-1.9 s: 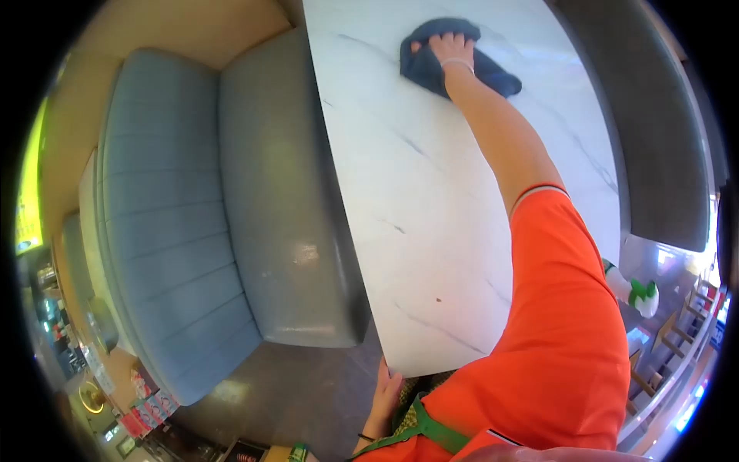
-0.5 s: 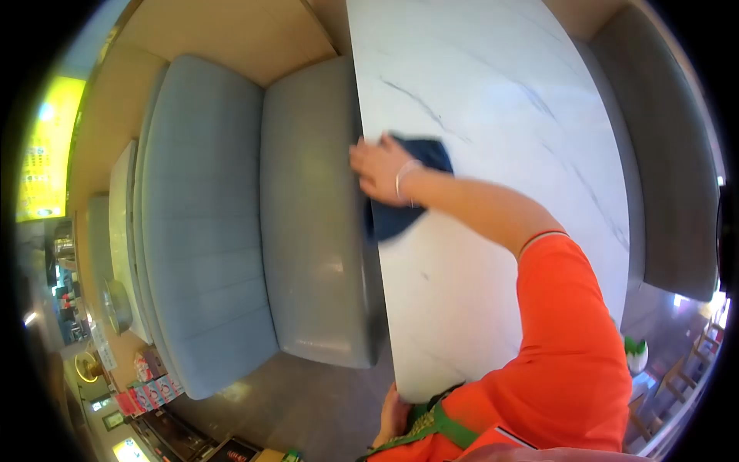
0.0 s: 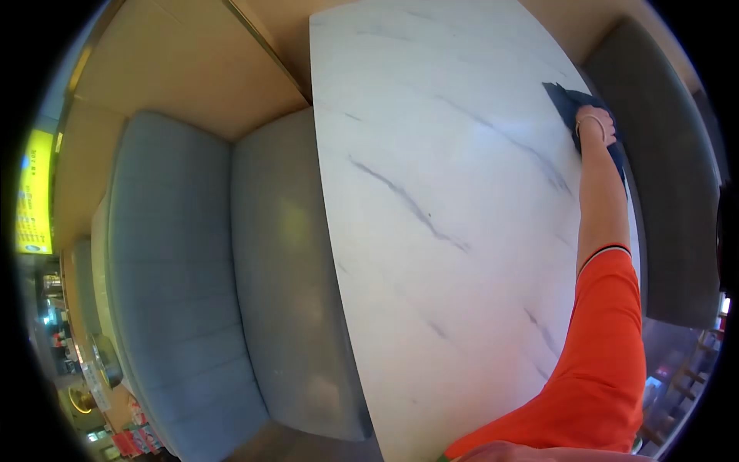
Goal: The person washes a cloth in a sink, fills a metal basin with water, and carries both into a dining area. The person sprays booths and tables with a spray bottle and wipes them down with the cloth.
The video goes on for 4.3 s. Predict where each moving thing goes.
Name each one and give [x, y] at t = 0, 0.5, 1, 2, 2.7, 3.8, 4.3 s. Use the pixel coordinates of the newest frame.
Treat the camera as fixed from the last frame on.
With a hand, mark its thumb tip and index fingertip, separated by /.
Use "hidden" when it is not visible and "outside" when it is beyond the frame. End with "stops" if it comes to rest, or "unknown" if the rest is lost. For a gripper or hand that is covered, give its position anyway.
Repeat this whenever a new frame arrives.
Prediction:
dark blue cloth: [583, 121] [380, 143] [533, 312] [505, 431] [574, 417] outside outside
white and green spray bottle: [612, 460] [612, 460] [612, 460] [644, 448] hidden hidden hidden
left hand: [394, 443]/[400, 435] [395, 454]/[398, 448] outside/[401, 459] [616, 425]/[625, 406] [559, 461]/[564, 445] outside outside
right hand: [589, 103]/[601, 109] [317, 186]/[314, 170] [509, 326]/[525, 299] [502, 444]/[512, 424] [572, 420]/[580, 423] outside outside

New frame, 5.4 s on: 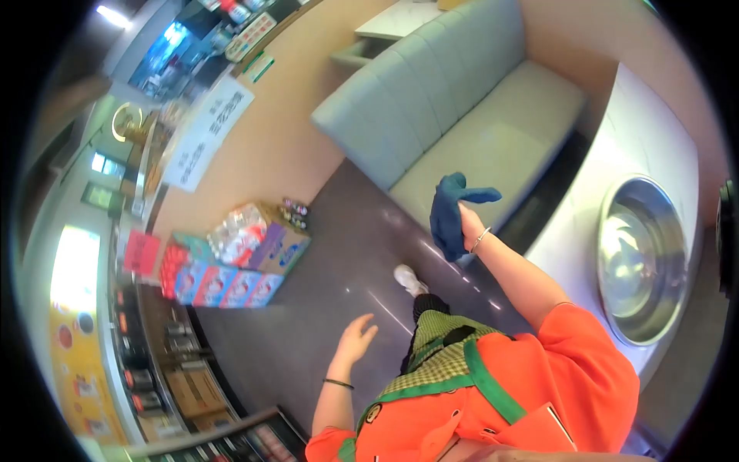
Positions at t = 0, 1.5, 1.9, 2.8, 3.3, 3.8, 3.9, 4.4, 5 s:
dark blue cloth: [453, 214] [341, 107] [425, 41] [399, 71] [415, 46] [475, 4] outside [452, 18] [459, 8]
left hand: [374, 325]/[369, 312] [293, 134]/[298, 131] [342, 79]/[346, 73] [380, 83]/[378, 56] [381, 77]/[378, 52] [422, 57]/[413, 34] stops
right hand: [448, 199]/[437, 204] [325, 123]/[328, 108] [417, 36]/[423, 32] [375, 80]/[379, 74] [405, 37]/[410, 32] outside outside [454, 13]/[452, 10] [455, 10]/[452, 8]

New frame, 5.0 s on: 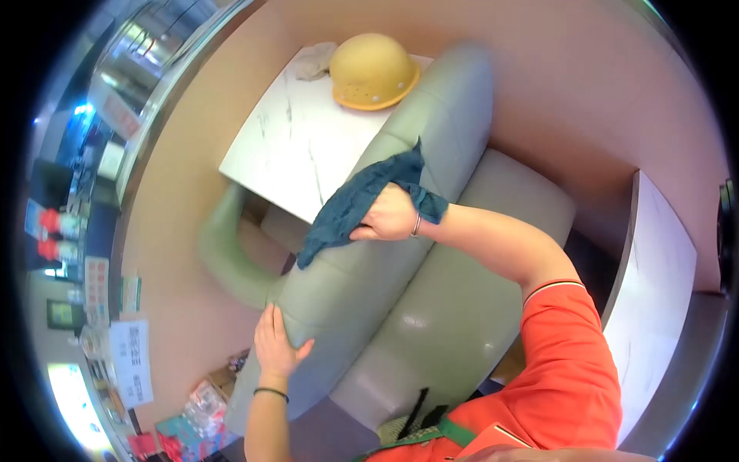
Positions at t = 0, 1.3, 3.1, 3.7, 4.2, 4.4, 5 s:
dark blue cloth: [367, 202] [438, 153] [469, 198] [464, 178] [381, 316] [458, 235] [405, 332]
left hand: [311, 343]/[279, 309] [309, 344]/[277, 306] [315, 345]/[291, 306] [308, 355]/[278, 327] [333, 350]/[288, 317] [334, 356]/[289, 323] [336, 356]/[313, 332]
right hand: [356, 222]/[347, 208] [415, 160]/[427, 136] [467, 190]/[473, 189] [448, 183]/[449, 178] [376, 326]/[373, 316] [456, 216]/[460, 210] [391, 337]/[406, 324]

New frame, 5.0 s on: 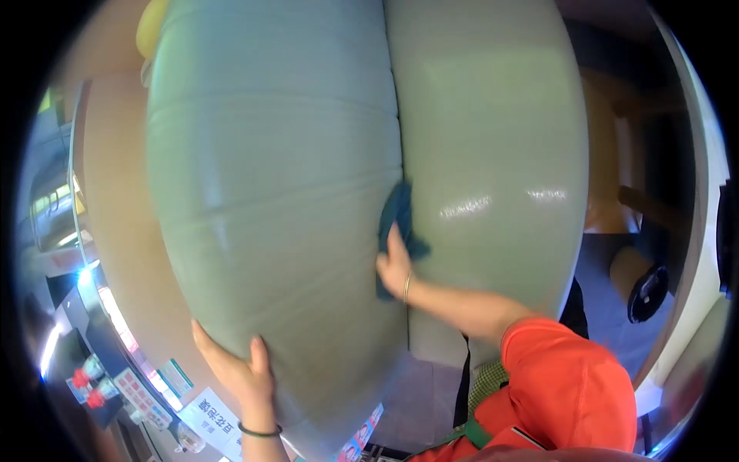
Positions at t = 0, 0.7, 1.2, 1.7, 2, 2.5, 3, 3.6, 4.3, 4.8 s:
dark blue cloth: [398, 234] [277, 105] [250, 291] [345, 303] [397, 402] [355, 431] [293, 401] [283, 396] [308, 379] [351, 250]
left hand: [254, 337]/[193, 323] [239, 333]/[183, 319] [285, 456]/[253, 441] [302, 445]/[274, 444] [346, 453]/[316, 442] outside [279, 449]/[270, 445] [282, 446]/[278, 437] stops
right hand: [382, 254]/[394, 223] [233, 126]/[240, 91] [246, 304]/[239, 292] [305, 297]/[296, 285] [372, 403]/[367, 397] [415, 403]/[404, 390] [268, 402]/[255, 386] [270, 398]/[254, 409] [312, 382]/[291, 375] [362, 268]/[360, 247]

